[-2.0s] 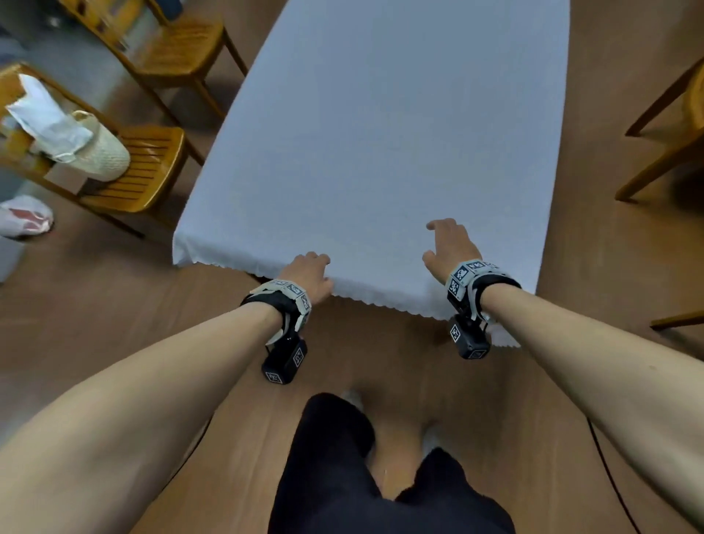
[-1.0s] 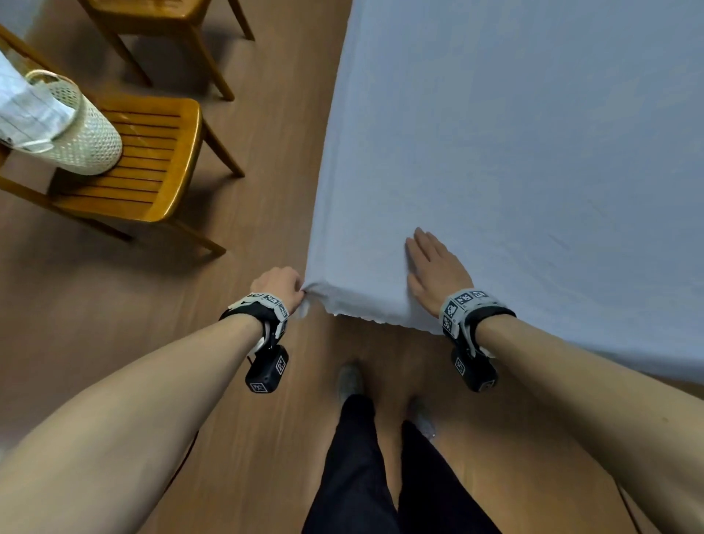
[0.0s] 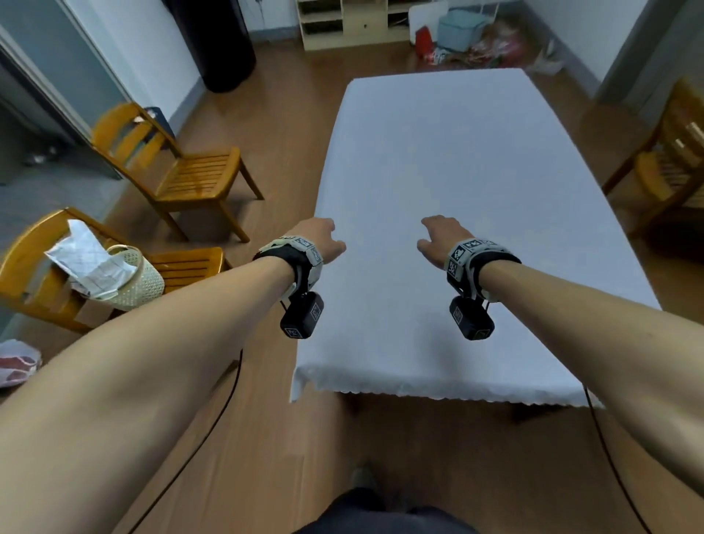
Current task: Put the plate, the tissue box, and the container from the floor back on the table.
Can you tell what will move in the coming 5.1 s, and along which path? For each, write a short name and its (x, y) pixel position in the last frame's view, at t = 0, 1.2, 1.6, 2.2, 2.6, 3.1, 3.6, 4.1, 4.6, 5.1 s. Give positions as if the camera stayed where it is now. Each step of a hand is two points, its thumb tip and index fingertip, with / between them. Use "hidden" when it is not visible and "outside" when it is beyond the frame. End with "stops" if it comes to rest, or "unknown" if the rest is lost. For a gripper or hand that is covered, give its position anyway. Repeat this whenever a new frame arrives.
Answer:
left hand: (341, 239)/(331, 222) (199, 69)/(197, 74) (180, 76)/(179, 78) (199, 39)/(198, 41) (233, 6)/(232, 9) outside outside outside outside (428, 12)/(430, 16)
right hand: (424, 239)/(427, 220) (295, 85)/(315, 75) (270, 88)/(285, 84) (261, 52)/(267, 54) (282, 19)/(290, 20) (324, 2)/(331, 3) outside outside outside (424, 25)/(431, 30)

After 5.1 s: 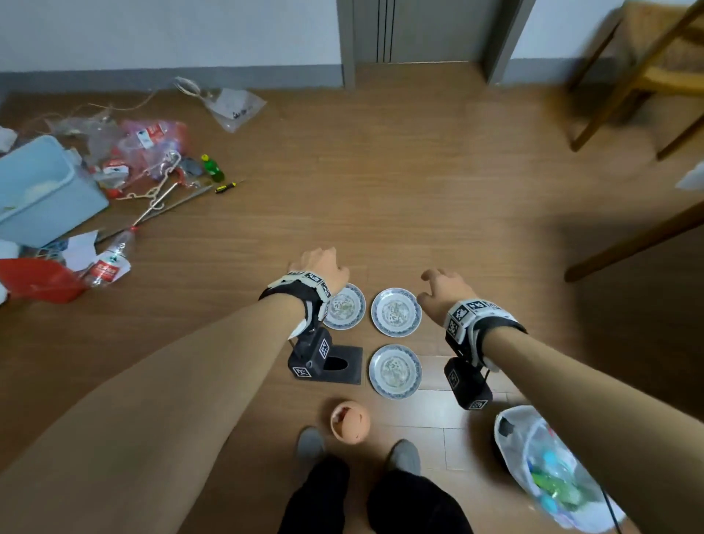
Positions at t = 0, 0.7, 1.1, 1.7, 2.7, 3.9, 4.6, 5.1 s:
blue-rimmed patterned plate: (342, 306) (342, 306) (343, 308) (342, 305) (381, 260) outside outside outside
blue-rimmed patterned plate: (396, 312) (396, 312) (394, 314) (397, 313) (458, 301) outside outside outside
left hand: (341, 268)/(331, 264) (353, 296)/(348, 293) (336, 299)/(329, 291) (329, 298)/(324, 299) (368, 240)/(350, 240) outside outside outside
right hand: (422, 295)/(425, 277) (396, 305)/(404, 297) (402, 310)/(413, 303) (411, 319)/(421, 313) (491, 298)/(499, 298) outside unknown

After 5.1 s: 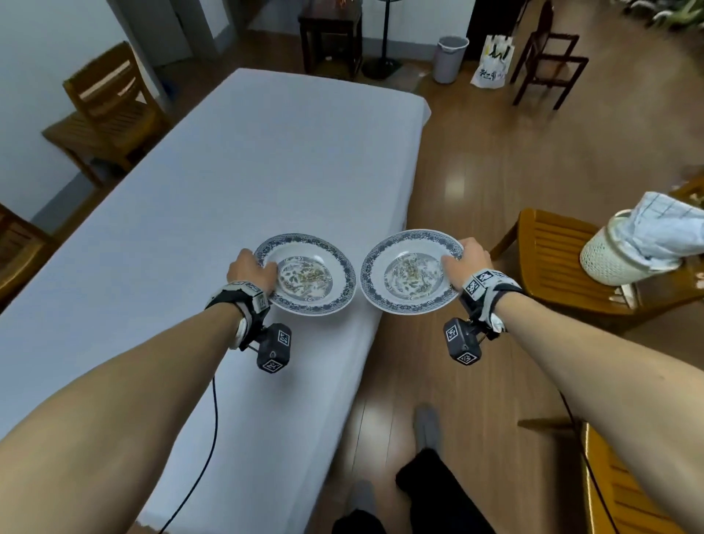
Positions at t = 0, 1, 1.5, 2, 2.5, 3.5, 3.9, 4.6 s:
blue-rimmed patterned plate: (304, 274) (293, 141) (282, 126) (285, 127) (284, 126) (281, 128) (281, 128) hidden
blue-rimmed patterned plate: (414, 272) (349, 125) (325, 109) (309, 93) (309, 93) (345, 47) hidden hidden
left hand: (273, 261)/(255, 266) (271, 145)/(264, 158) (263, 138)/(259, 148) (270, 144)/(270, 154) (269, 143)/(268, 156) (283, 168)/(251, 175) (243, 283)/(210, 321) outside
right hand: (448, 255)/(453, 250) (362, 108)/(364, 111) (334, 94)/(336, 93) (315, 86)/(314, 84) (312, 86)/(314, 85) (302, 121)/(281, 107) (245, 199)/(213, 193) outside

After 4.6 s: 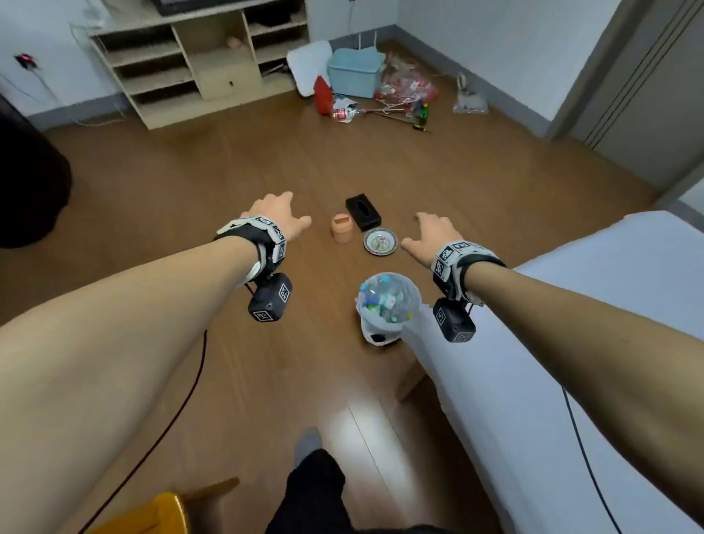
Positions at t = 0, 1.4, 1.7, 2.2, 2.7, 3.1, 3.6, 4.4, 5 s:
blue-rimmed patterned plate: (381, 241) (381, 241) (381, 241) (381, 241) (381, 241) (380, 241) (381, 245) (397, 206) (412, 139)
black tissue box: (363, 211) (363, 211) (363, 211) (363, 211) (363, 211) (364, 211) (364, 211) (378, 176) (403, 94)
left hand: (308, 216)/(287, 193) (331, 81)/(335, 80) (349, 109)/(354, 109) (366, 188)/(371, 185) (369, 208)/(373, 204) (356, 215)/(373, 206) (352, 215)/(374, 209) (366, 181)/(389, 173) (382, 97)/(420, 89)
right hand: (404, 239)/(417, 220) (372, 106)/(388, 109) (373, 133)/(386, 138) (377, 209)/(387, 212) (386, 231)/(394, 234) (383, 238)/(394, 241) (385, 248)/(391, 251) (404, 210)/(404, 212) (421, 137)/(421, 142)

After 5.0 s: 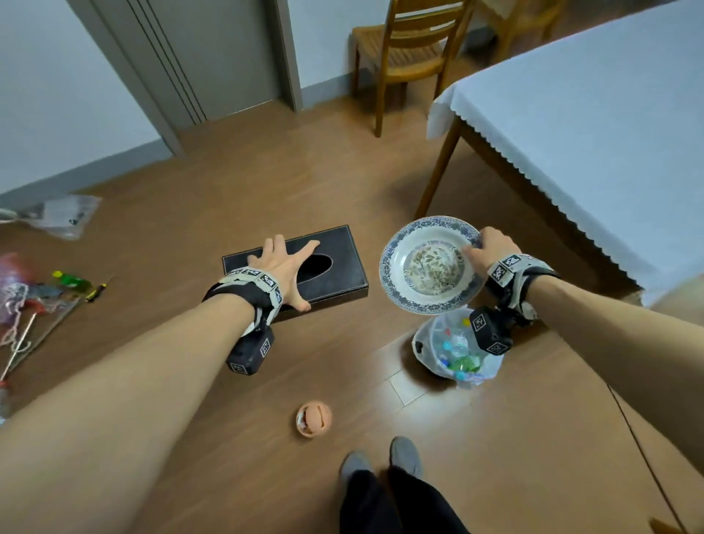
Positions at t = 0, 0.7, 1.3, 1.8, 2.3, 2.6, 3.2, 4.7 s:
blue-rimmed patterned plate: (433, 264) (684, 270) outside outside outside outside outside hidden
black tissue box: (296, 271) (554, 203) outside outside outside outside outside outside
left hand: (311, 309)/(315, 238) (531, 247)/(554, 183) outside outside outside/(694, 69) outside/(685, 63) (691, 105)/(674, 66) outside
right hand: (468, 246)/(479, 248) outside outside outside outside outside outside outside

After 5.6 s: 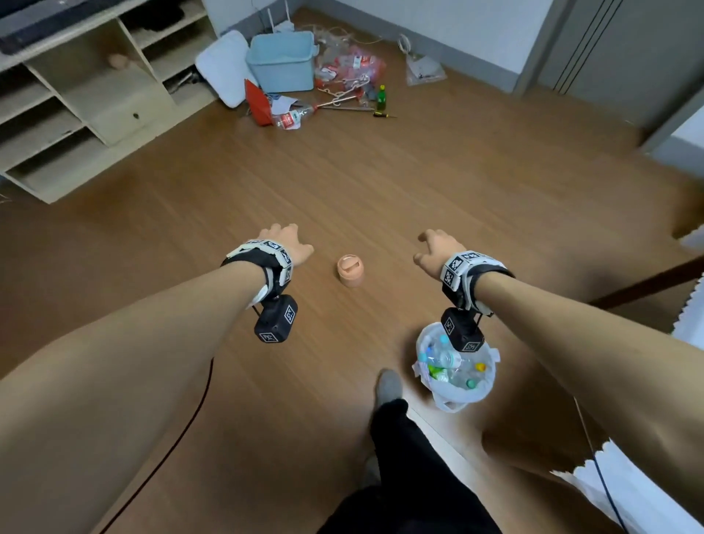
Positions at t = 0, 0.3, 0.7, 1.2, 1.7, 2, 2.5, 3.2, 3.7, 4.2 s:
small peach swing-lid container: (350, 269) (350, 269) (350, 269) (350, 269) (347, 262) (352, 243) (411, 174) (629, 242) outside outside
left hand: (305, 247)/(291, 226) (301, 193)/(290, 181) (307, 181)/(301, 178) (325, 232)/(323, 228) (330, 242)/(330, 237) (326, 224)/(326, 220) (379, 151)/(374, 143) (575, 181)/(577, 167) outside outside
right hand: (416, 252)/(422, 235) (373, 207)/(381, 199) (352, 202)/(360, 200) (347, 252)/(359, 247) (338, 266)/(350, 252) (340, 244)/(355, 230) (399, 171)/(423, 154) (608, 237)/(680, 220) outside outside

